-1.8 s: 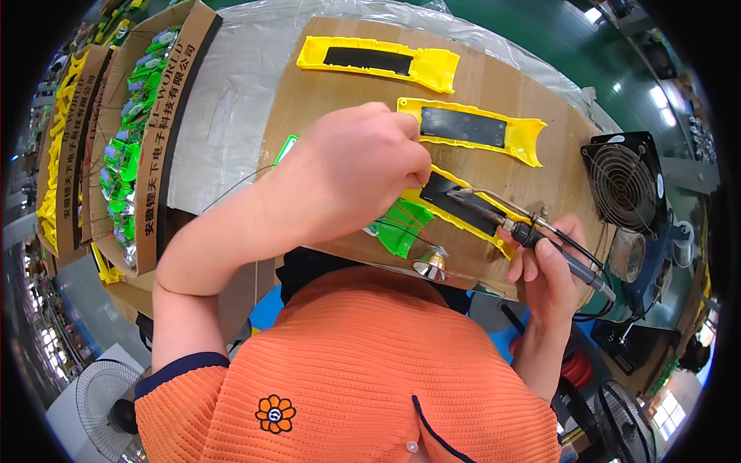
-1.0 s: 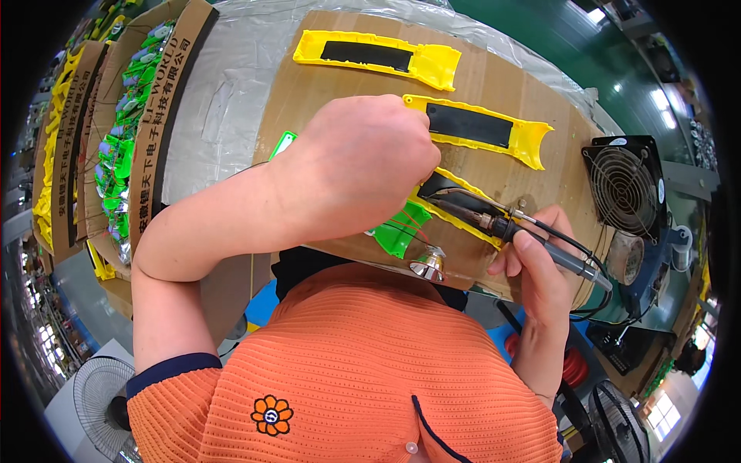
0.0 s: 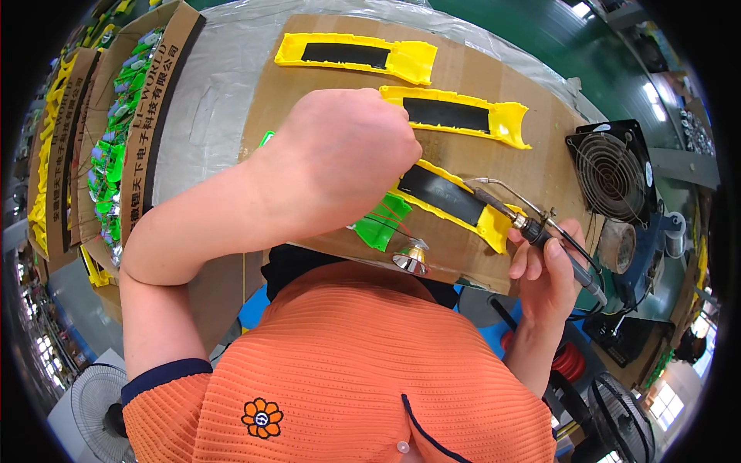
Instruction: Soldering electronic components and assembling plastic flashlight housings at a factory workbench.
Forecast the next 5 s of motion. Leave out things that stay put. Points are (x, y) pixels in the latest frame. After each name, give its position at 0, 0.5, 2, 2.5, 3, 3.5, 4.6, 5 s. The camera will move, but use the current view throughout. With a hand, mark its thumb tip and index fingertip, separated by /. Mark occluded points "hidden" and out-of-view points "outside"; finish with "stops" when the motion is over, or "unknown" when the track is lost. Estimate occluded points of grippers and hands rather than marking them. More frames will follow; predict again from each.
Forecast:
soldering iron with solder feed tube: (535, 233) (535, 237) (518, 254) (520, 255) (534, 249) (536, 223) (497, 275) (483, 276)
yellow flashlight shell with black panel: (442, 194) (442, 196) (460, 210) (414, 169) stops
green flashlight housing with circuit board and reflector: (366, 220) (366, 220) (366, 220) (366, 220) (366, 220) (366, 220) (391, 220) (400, 221)
left hand: (383, 162)/(375, 166) (373, 163)/(379, 158) (435, 199)/(428, 191) (437, 197)/(426, 190) (443, 197)/(430, 193) (427, 171)/(419, 169) (363, 224)/(383, 220) (369, 226)/(363, 223)
right hand: (552, 239)/(550, 236) (550, 246)/(551, 241) (525, 259)/(534, 257) (527, 260)/(536, 258) (555, 261)/(548, 254) (555, 233)/(552, 231) (515, 284)/(520, 271) (497, 280)/(507, 274)

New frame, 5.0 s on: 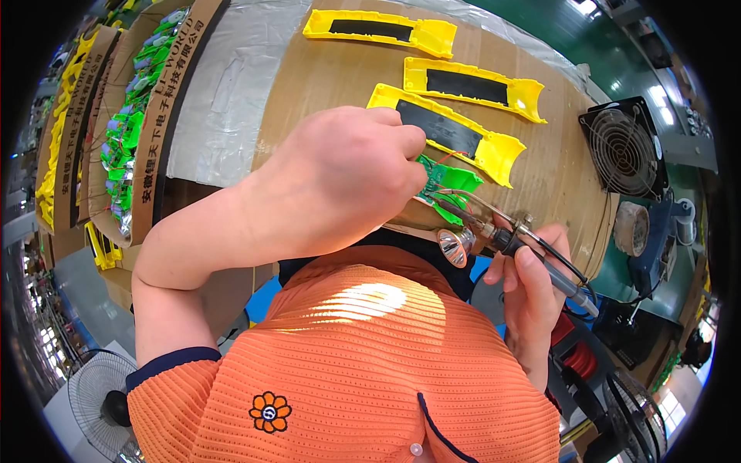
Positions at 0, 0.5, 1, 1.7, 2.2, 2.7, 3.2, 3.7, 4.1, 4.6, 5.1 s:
soldering iron with solder feed tube: (507, 243) (501, 244) (550, 229) (573, 224) (574, 227) (577, 223) (582, 214) (578, 216) (583, 221) (533, 239) (495, 215)
yellow flashlight shell with black panel: (440, 130) (440, 130) (440, 130) (443, 172) outside outside outside outside outside hidden hidden
green flashlight housing with circuit board and reflector: (426, 181) (430, 182) (429, 181) (422, 197) outside outside outside outside outside hidden hidden
green flashlight housing with circuit board and reflector: hidden hidden hidden hidden hidden hidden (133, 128) (117, 96) (368, 161) (383, 175) (400, 175)
left hand: (393, 187)/(389, 181) (394, 187)/(389, 181) (393, 189)/(387, 186) (371, 203)/(419, 149) outside (417, 111)/(455, 54) (110, 140)/(128, 112) (98, 123)/(98, 61) (334, 176)/(353, 126) (373, 166)/(387, 145) (368, 175)/(373, 164)
right hand: (522, 246)/(530, 243) (511, 251)/(522, 248) (564, 238)/(564, 239) (586, 235)/(583, 241) (583, 236)/(581, 243) (587, 234)/(580, 245) (594, 227)/(577, 232) (590, 228)/(580, 239) (597, 232)/(584, 244) (550, 253)/(554, 238) (511, 219)/(519, 209)

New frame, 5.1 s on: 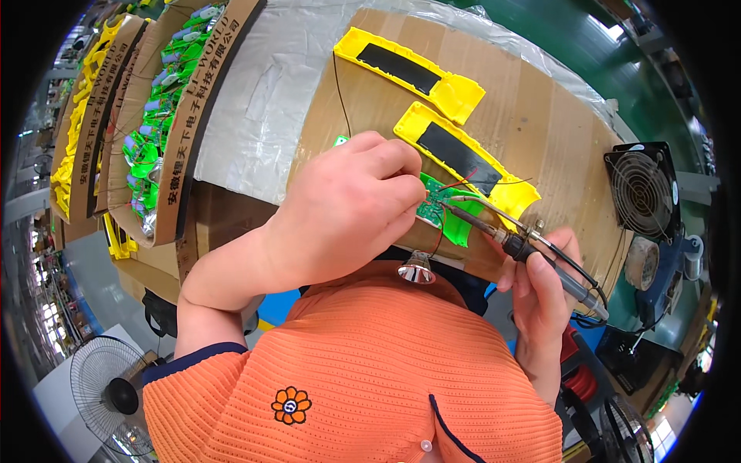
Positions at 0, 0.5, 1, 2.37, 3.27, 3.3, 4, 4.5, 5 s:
soldering iron with solder feed tube: (520, 249) (511, 249) (510, 246) (562, 226) (548, 239) (547, 239) (545, 233) (558, 236) (572, 252)
yellow flashlight shell with black panel: (462, 160) (462, 160) (462, 160) (466, 160) (500, 206) stops
left hand: (406, 203)/(414, 194) (405, 204)/(407, 200) (406, 206)/(405, 202) (406, 126)/(413, 115) (465, 174)/(468, 175) (465, 174)/(467, 175) (466, 173)/(469, 172) (465, 172)/(467, 172) (458, 173)/(459, 168)
right hand: (535, 255)/(542, 245) (525, 257)/(536, 248) (523, 255)/(534, 246) (573, 236)/(573, 232) (560, 241)/(566, 238) (560, 241)/(567, 238) (558, 234)/(560, 236) (569, 238)/(570, 238) (585, 261)/(584, 257)

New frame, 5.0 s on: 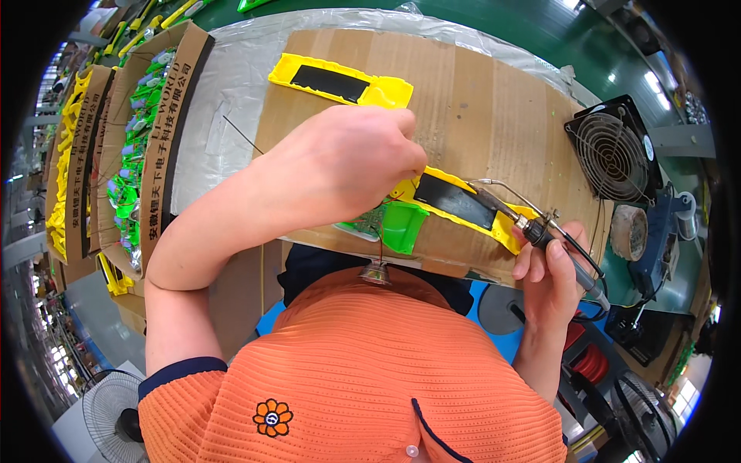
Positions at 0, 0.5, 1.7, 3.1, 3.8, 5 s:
soldering iron with solder feed tube: (538, 234) (518, 218) (519, 240) (541, 246) (521, 240) (542, 233)
yellow flashlight shell with black panel: (456, 201) (432, 183) (450, 205) stops
left hand: (399, 174)/(401, 169) (399, 221)/(412, 209) (427, 186)/(416, 183) (425, 195)/(421, 186) (426, 189)/(416, 186) (428, 187)/(420, 183)
right hand: (554, 241)/(553, 238) (536, 226)/(531, 221) (525, 244)/(540, 238) (556, 251)/(564, 249) (527, 243)/(546, 244) (564, 242)/(556, 243)

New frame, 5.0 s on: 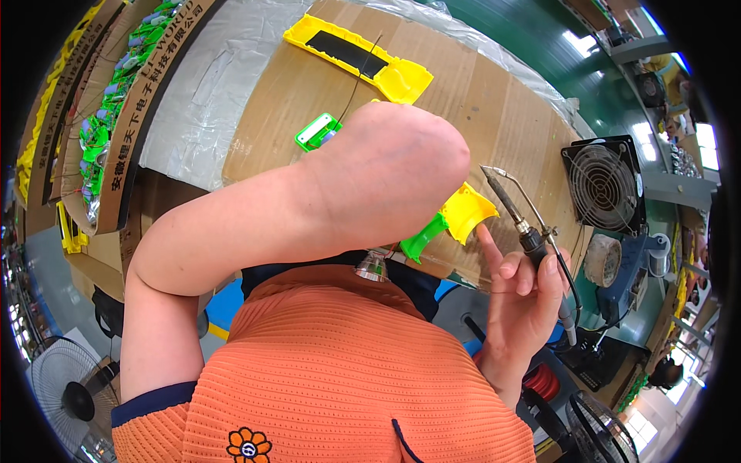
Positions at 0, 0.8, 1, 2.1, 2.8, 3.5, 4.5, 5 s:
soldering iron with solder feed tube: (534, 244) (544, 236) (540, 237) (518, 242) (508, 240) (528, 262) (524, 238) (513, 227)
left hand: (429, 179)/(422, 173) (422, 160)/(416, 157) (418, 168)/(409, 164) (423, 172)/(418, 164) (417, 169)/(410, 164) (420, 172)/(418, 168) (418, 164)/(409, 161) (423, 165)/(414, 160)
right hand: (554, 256)/(547, 256) (562, 246)/(554, 252) (557, 246)/(550, 254) (527, 253)/(541, 250) (516, 249)/(530, 247) (534, 273)/(550, 271) (536, 246)/(549, 244) (521, 229)/(534, 229)

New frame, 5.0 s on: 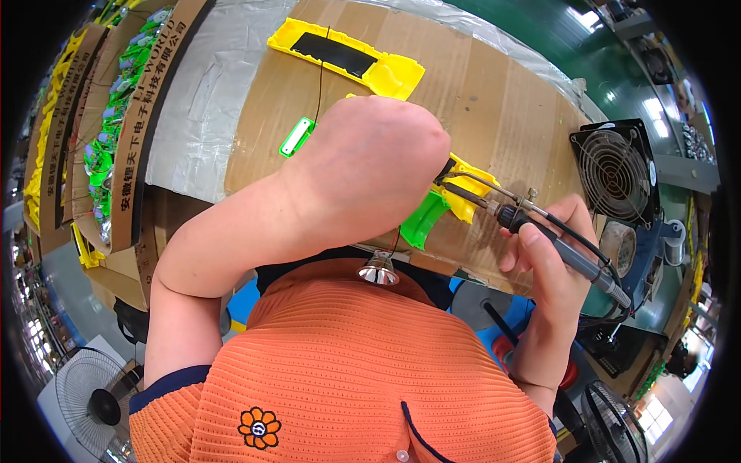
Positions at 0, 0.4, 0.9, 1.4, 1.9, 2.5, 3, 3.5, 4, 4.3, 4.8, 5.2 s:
soldering iron with solder feed tube: (518, 222) (518, 216) (524, 220) (520, 216) (537, 220) (535, 210) (538, 196) (543, 205) (542, 203) (550, 206) (518, 279) (478, 267)
green flashlight housing with circuit board and reflector: (413, 219) (413, 219) (413, 219) (413, 219) (413, 219) (413, 219) (413, 219) (413, 219) (413, 219) (413, 219) (413, 219) (369, 186)
left hand: (421, 163)/(411, 158) (420, 163)/(410, 159) (422, 163)/(411, 158) (422, 160)/(413, 157) (425, 162)/(413, 158) (423, 161)/(412, 157) (411, 144)/(402, 142) (403, 155)/(386, 150) (369, 288)/(399, 280) (447, 257)/(497, 228) (326, 139)/(351, 124) (346, 193)/(359, 183)
right hand: (526, 225)/(540, 224) (528, 218)/(541, 216) (529, 224)/(544, 221) (529, 220)/(544, 217) (545, 224)/(559, 221) (558, 220)/(548, 225) (560, 210)/(553, 211) (563, 219)/(555, 223) (559, 215)/(554, 219) (565, 219)/(562, 220) (535, 293)/(537, 278) (487, 279)/(501, 265)

